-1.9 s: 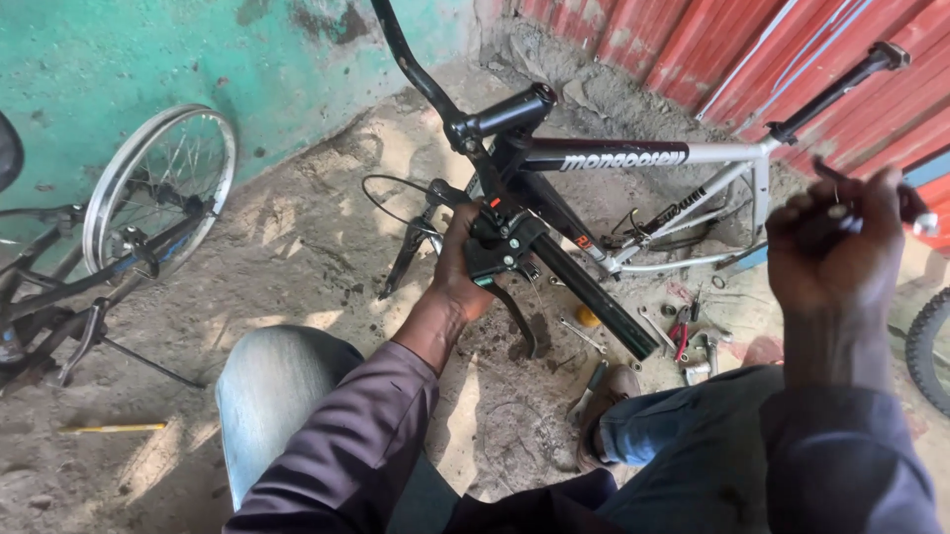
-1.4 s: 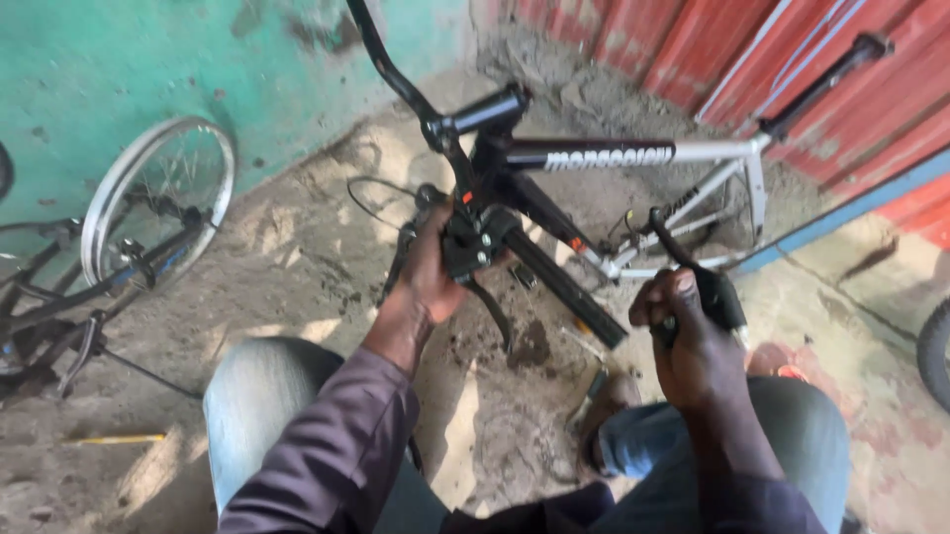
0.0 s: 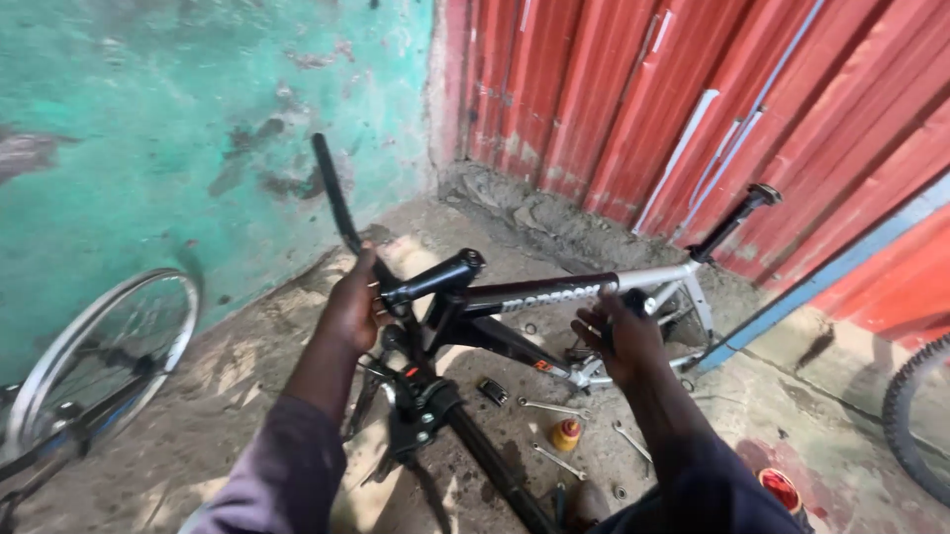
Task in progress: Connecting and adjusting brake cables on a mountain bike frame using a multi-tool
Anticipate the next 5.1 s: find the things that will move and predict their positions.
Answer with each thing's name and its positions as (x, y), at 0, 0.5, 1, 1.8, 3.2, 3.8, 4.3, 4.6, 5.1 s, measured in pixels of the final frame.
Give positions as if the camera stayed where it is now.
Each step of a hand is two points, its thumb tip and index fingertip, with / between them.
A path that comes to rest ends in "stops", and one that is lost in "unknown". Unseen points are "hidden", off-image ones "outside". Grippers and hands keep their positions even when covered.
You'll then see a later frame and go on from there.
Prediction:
black brake lever: (626, 307) (596, 312) (596, 304) (601, 296) (479, 483) stops
left hand: (372, 247)/(379, 273) (399, 251)/(403, 270) (389, 227)/(400, 244) (389, 235)/(396, 236) (372, 370)/(422, 374) (353, 371)/(406, 379) (351, 372)/(389, 408) (377, 393)/(390, 423) (395, 375)/(408, 384)
right hand: (605, 305)/(603, 310) (626, 285)/(608, 294) (605, 280)/(592, 281) (583, 303)/(587, 296) (485, 398)/(476, 394) (427, 434)/(437, 390) (463, 423)/(456, 404) (459, 439)/(448, 435) (450, 407)/(435, 396)

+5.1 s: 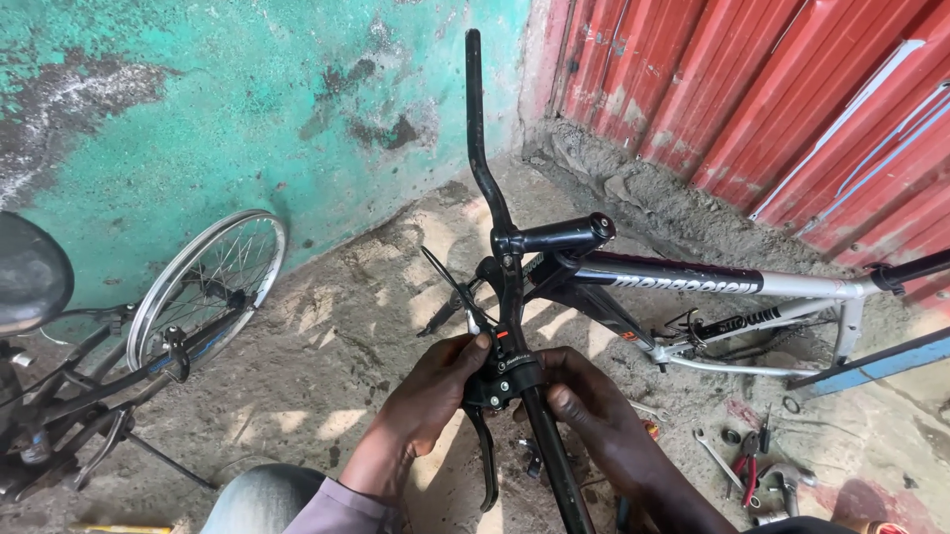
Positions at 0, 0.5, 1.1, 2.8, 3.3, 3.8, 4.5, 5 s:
black folding multi-tool: (558, 370) (558, 370) (558, 370) (558, 370) (558, 370) (572, 387) (620, 302) (593, 295)
left hand: (484, 341)/(491, 351) (461, 340)/(470, 397) (470, 362)/(482, 389) (527, 402)/(507, 402) (591, 413)/(574, 397) unknown
right hand: (552, 390)/(526, 370) (546, 393)/(526, 367) (570, 375)/(555, 382) (590, 427)/(585, 422) (598, 437)/(592, 435) (565, 392)/(566, 383) (607, 309)/(623, 309) (641, 284)/(607, 278)

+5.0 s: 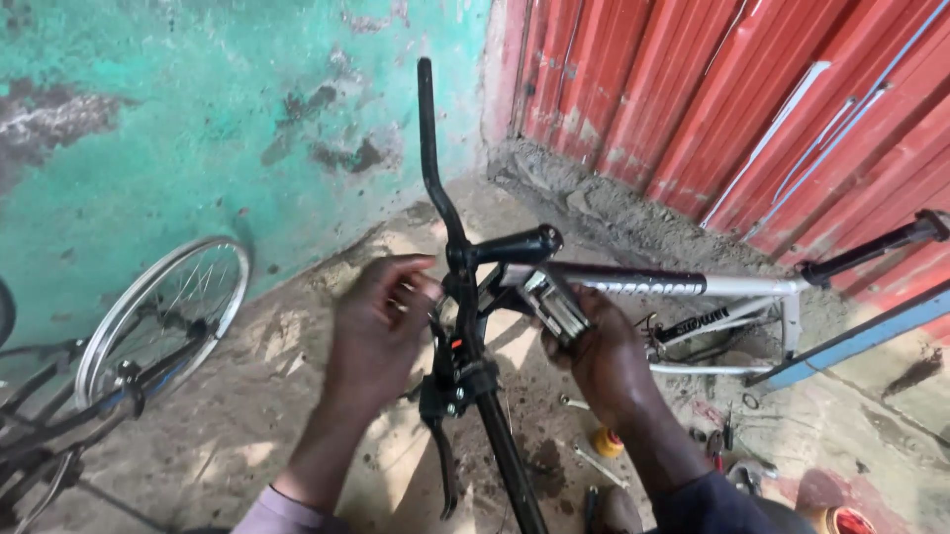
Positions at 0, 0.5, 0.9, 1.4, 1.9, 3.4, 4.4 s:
black folding multi-tool: (554, 307) (515, 329) (521, 342) (537, 316) (519, 326) (524, 333) (474, 355)
left hand: (425, 286)/(428, 264) (496, 312)/(490, 291) (494, 328)/(506, 306) (487, 319)/(482, 312) (477, 314)/(474, 309) (420, 388)/(448, 393) (441, 408)/(445, 413)
right hand: (590, 294)/(560, 290) (537, 313)/(505, 301) (520, 306)/(501, 315) (504, 328)/(505, 301) (497, 342)/(505, 318) (532, 360)/(541, 280) (483, 384)/(482, 310)

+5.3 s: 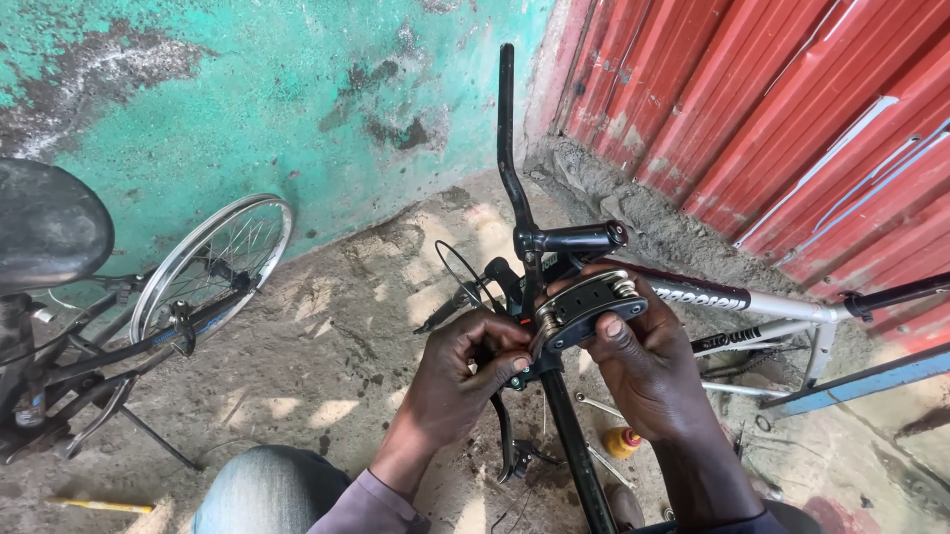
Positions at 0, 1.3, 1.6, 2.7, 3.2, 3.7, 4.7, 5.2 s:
black folding multi-tool: (589, 307) (548, 320) (562, 325) (546, 299) (510, 334) (499, 351) (493, 339) (502, 315)
left hand: (524, 362)/(523, 355) (533, 356)/(518, 301) (532, 356)/(537, 296) (528, 358)/(520, 334) (525, 374)/(514, 344) (482, 371)/(484, 364) (511, 371)/(517, 363) (512, 370)/(510, 364)
right hand: (602, 327)/(591, 273) (545, 347)/(566, 274) (559, 365)/(564, 294) (545, 333)/(546, 262) (520, 364)/(495, 294) (513, 379)/(477, 320) (499, 365)/(483, 308) (501, 324)/(503, 293)

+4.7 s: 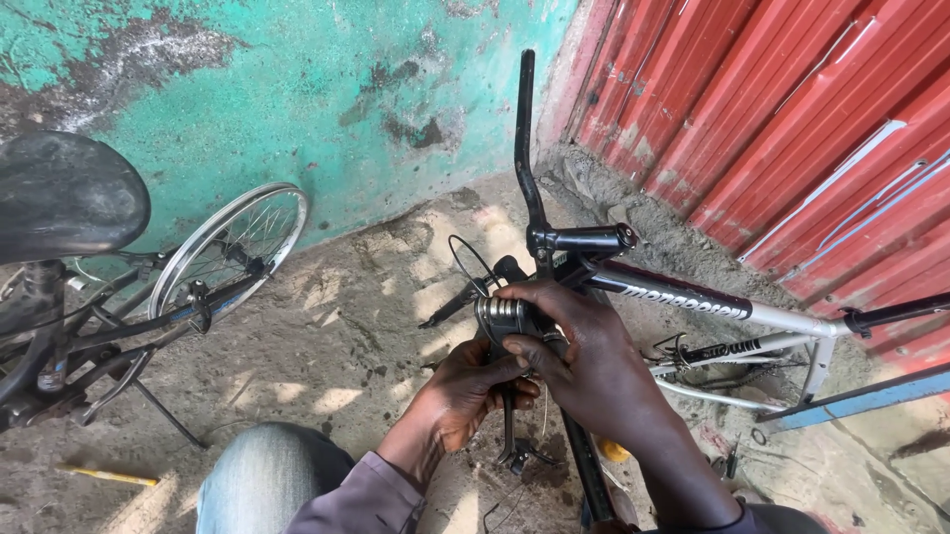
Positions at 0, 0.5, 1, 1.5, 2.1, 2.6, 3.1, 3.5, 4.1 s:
black folding multi-tool: (508, 323) (516, 302) (533, 301) (556, 326) (541, 376) (511, 390) (504, 381) stops
left hand: (519, 359)/(524, 353) (520, 358)/(518, 352) (520, 356)/(521, 352) (517, 356)/(519, 350) (511, 352)/(516, 344) (506, 351)/(516, 339) (506, 346)/(520, 336) (502, 339)/(518, 339) (499, 339)/(518, 333)
right hand: (512, 348)/(500, 293) (515, 311)/(518, 281) (527, 302)/(536, 248) (562, 353)/(561, 299) (533, 416)/(535, 328) (486, 439)/(535, 349) (519, 449)/(517, 351) (514, 444)/(521, 350) (514, 435)/(513, 359)

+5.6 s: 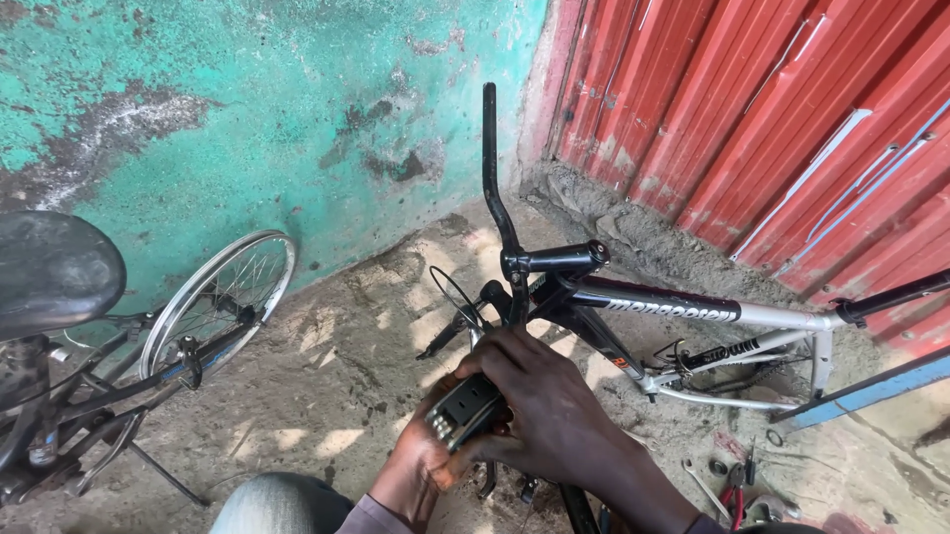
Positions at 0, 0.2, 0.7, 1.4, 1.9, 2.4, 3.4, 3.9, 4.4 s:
black folding multi-tool: (465, 411) (451, 385) (440, 373) (476, 361) (517, 363) (529, 417) (506, 450) (450, 401) (440, 389)
left hand: (482, 436)/(490, 430) (488, 428)/(495, 425) (490, 401)/(496, 396) (509, 394)/(506, 383) (509, 391)/(507, 388) (502, 390)/(499, 390) (500, 413)/(503, 395) unknown
right hand: (447, 481)/(467, 375) (429, 432)/(467, 360) (437, 416)/(424, 379) (439, 374)/(433, 345) (522, 324)/(514, 309) (516, 473)/(556, 420) (528, 509)/(479, 422) (450, 438)/(428, 370) (447, 442)/(435, 421)

